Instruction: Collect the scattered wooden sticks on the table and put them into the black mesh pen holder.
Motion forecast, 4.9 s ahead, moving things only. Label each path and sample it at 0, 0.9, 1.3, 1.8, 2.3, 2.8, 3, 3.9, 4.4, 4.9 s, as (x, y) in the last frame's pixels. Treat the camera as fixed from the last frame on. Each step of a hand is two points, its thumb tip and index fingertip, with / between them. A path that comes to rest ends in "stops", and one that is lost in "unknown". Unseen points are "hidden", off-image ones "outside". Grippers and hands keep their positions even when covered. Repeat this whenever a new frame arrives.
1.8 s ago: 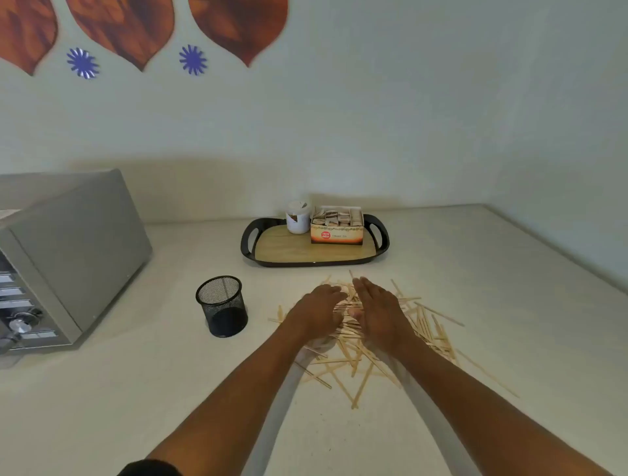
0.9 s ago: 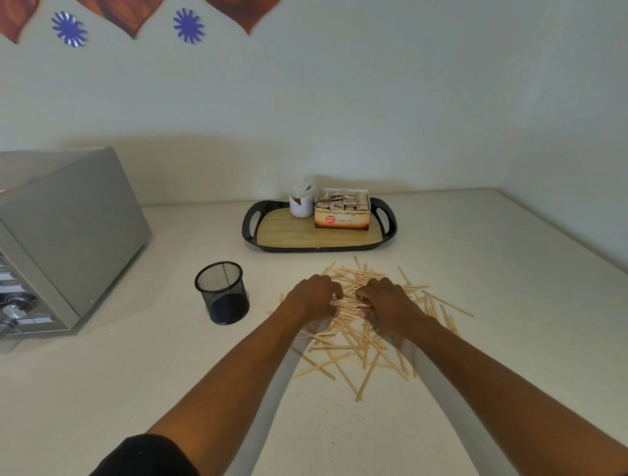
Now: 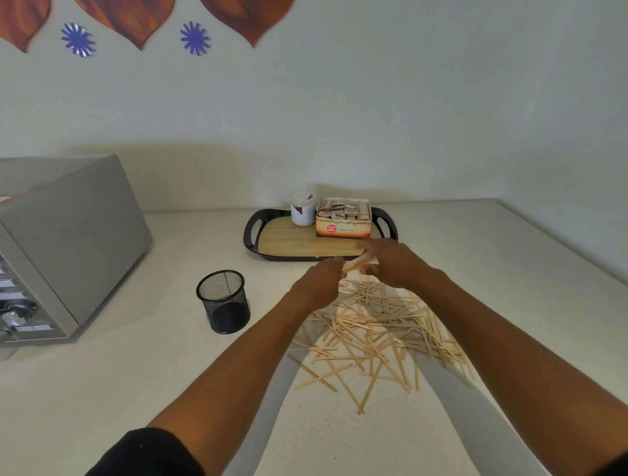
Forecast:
bunch of wooden sticks: (355, 263) (320, 233) (259, 194) (208, 218) (219, 253) (220, 273) (220, 281) (221, 295) stops
left hand: (335, 278)/(341, 275) (321, 252)/(329, 252) (261, 213)/(270, 212) (215, 231)/(226, 225) (231, 265)/(231, 255) (222, 279)/(218, 268) (221, 277)/(218, 262) (230, 261)/(240, 256) (305, 366)/(318, 331) (330, 352)/(331, 313)
right hand: (362, 268)/(359, 250) (311, 234)/(316, 236) (248, 194)/(260, 200) (201, 215)/(214, 218) (210, 249)/(219, 247) (212, 271)/(218, 266) (215, 271)/(222, 269) (251, 263)/(246, 264) (328, 325)/(323, 315) (366, 358)/(372, 332)

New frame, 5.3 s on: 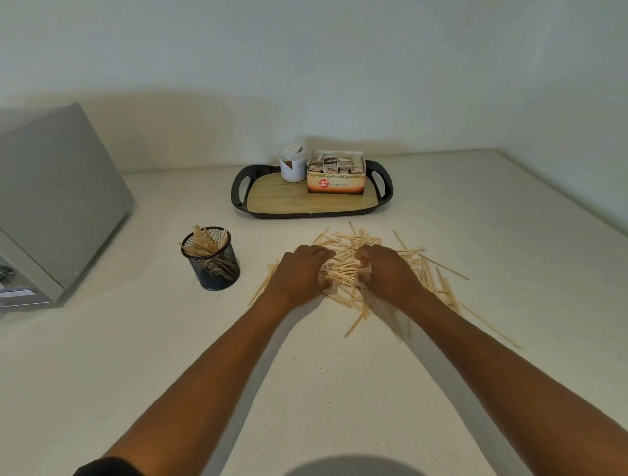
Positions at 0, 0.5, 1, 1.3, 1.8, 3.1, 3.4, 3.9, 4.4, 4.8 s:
bunch of wooden sticks: (344, 271) (333, 270) (336, 262) (336, 253) (325, 225) (184, 163) (195, 203) (205, 238) (206, 242) (205, 244)
left hand: (334, 284)/(331, 251) (327, 274)/(327, 264) (324, 260)/(326, 264) (325, 253)/(326, 257) (317, 236)/(318, 245) (186, 179)/(187, 192) (193, 218)/(197, 222) (193, 223)/(198, 215) (181, 232)/(190, 204) (184, 222)/(189, 205)
right hand: (355, 276)/(355, 257) (335, 281)/(336, 265) (345, 262)/(338, 263) (347, 252)/(338, 250) (333, 220)/(344, 216) (177, 156)/(186, 162) (188, 195)/(194, 198) (193, 216)/(200, 212) (215, 217)/(204, 212) (217, 228)/(206, 200)

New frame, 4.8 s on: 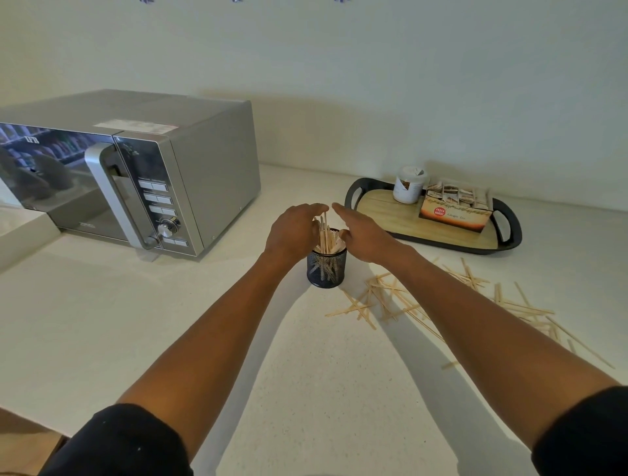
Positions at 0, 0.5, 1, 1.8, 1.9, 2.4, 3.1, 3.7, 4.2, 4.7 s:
bunch of wooden sticks: hidden hidden (521, 329) (527, 348) (521, 336) (516, 324) (506, 330) (504, 327) (503, 316) (503, 278)
left hand: (317, 219)/(324, 205) (356, 239)/(369, 229) (410, 327)/(420, 311) (517, 361)/(505, 325) (514, 345)/(501, 320) (536, 374)/(501, 355) (494, 338)/(499, 307) (497, 326)/(493, 313) (492, 310)/(497, 299) (496, 279)/(485, 280)
right hand: (342, 232)/(337, 203) (393, 255)/(389, 236) (423, 318)/(417, 298) (516, 377)/(542, 348) (511, 361)/(534, 340) (516, 311)/(507, 300) (503, 354)/(513, 333) (508, 331)/(509, 322) (511, 314)/(503, 308) (529, 273)/(520, 281)

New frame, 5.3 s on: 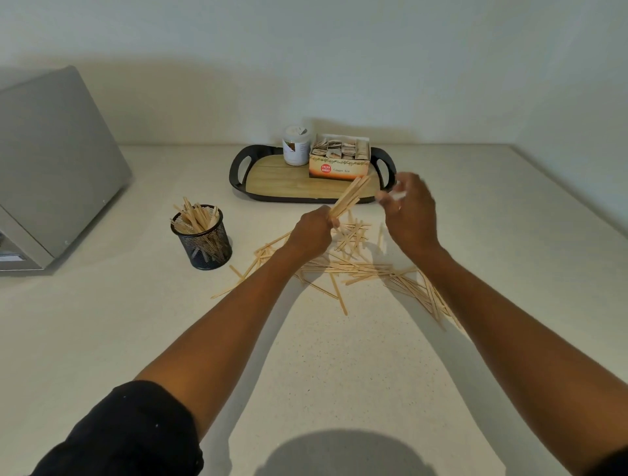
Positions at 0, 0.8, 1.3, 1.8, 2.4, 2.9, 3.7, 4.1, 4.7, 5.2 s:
bunch of wooden sticks: (341, 204) (320, 166) (234, 146) (174, 152) (194, 191) (194, 219) hidden hidden hidden hidden
bunch of wooden sticks: (430, 296) (430, 296) (430, 296) (430, 296) (430, 296) (430, 296) (430, 296) (430, 296) (430, 296) (411, 284)
left hand: (328, 221)/(333, 225) (314, 198)/(319, 203) (232, 162)/(237, 181) (183, 165)/(185, 181) (191, 208)/(187, 202) (180, 209)/(174, 180) (236, 270)/(244, 258) (271, 294)/(272, 267) (373, 334)/(381, 309) (410, 317)/(408, 288)
right hand: (379, 190)/(393, 181) (306, 166)/(312, 176) (216, 132)/(227, 144) (155, 139)/(168, 144) (181, 185)/(197, 196) (194, 198)/(198, 198) (249, 244)/(245, 238) (296, 292)/(292, 273) (455, 271)/(449, 266) (428, 289)/(420, 284)

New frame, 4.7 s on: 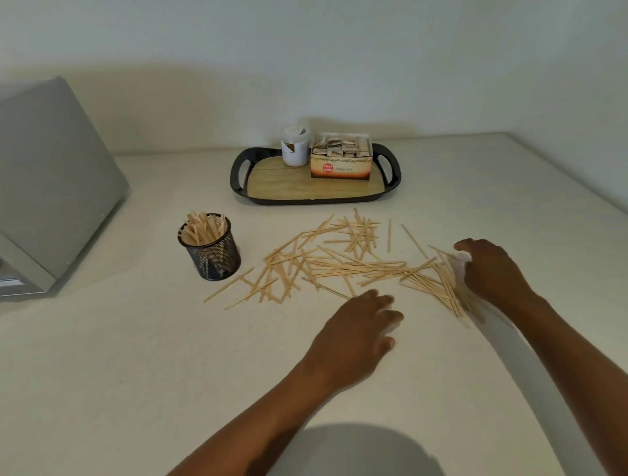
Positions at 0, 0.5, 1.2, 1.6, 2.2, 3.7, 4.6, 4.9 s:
bunch of wooden sticks: (444, 286) (434, 280) (445, 296) (441, 287) (443, 283) (253, 207) (178, 200) (184, 227)
left hand: (396, 336)/(402, 309) (431, 315)/(426, 286) (421, 287)/(427, 274) (423, 280)/(421, 272) (417, 274)/(416, 274) (267, 223)/(271, 225) (202, 212)/(204, 214) (201, 222)/(199, 204)
right hand: (471, 265)/(463, 260) (444, 285)/(436, 281) (447, 307)/(456, 304) (432, 295)/(440, 295) (442, 283)/(438, 282) (256, 192)/(266, 202) (188, 186)/(207, 189) (188, 205)/(205, 204)

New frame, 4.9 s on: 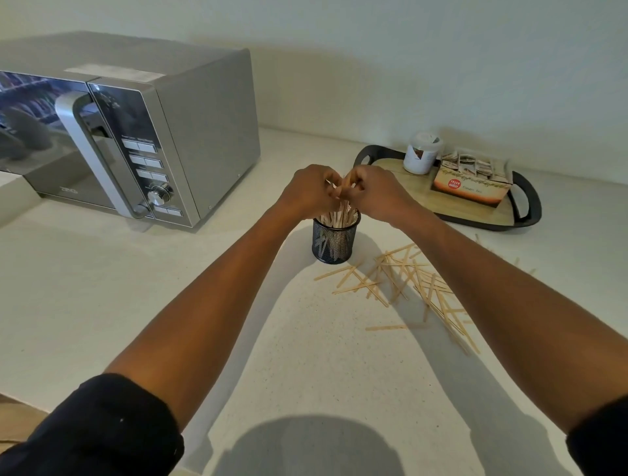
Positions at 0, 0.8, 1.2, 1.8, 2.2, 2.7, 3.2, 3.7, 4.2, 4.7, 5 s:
single wooden stick: outside outside outside (561, 355) (529, 342) hidden hidden hidden hidden hidden hidden
bunch of wooden sticks: (407, 278) (407, 278) (407, 278) (407, 278) (407, 278) (407, 278) (407, 278) (427, 285) stops
left hand: (340, 206)/(341, 189) (382, 241)/(390, 236) (439, 327)/(448, 315) (472, 330)/(474, 325) (492, 318)/(495, 314) (505, 332)/(509, 328) (392, 303)/(362, 269) (416, 290)/(406, 260) (441, 306)/(417, 256) (419, 268)/(421, 247) (422, 277)/(425, 268)
right hand: (335, 187)/(347, 190) (383, 213)/(375, 209) (450, 311)/(444, 292) (587, 378)/(582, 367) (572, 355)/(567, 337) (508, 353)/(537, 329) (489, 339)/(525, 323) (463, 294)/(467, 270) (442, 254)/(434, 255) (435, 295)/(445, 278) (443, 287)/(444, 281)

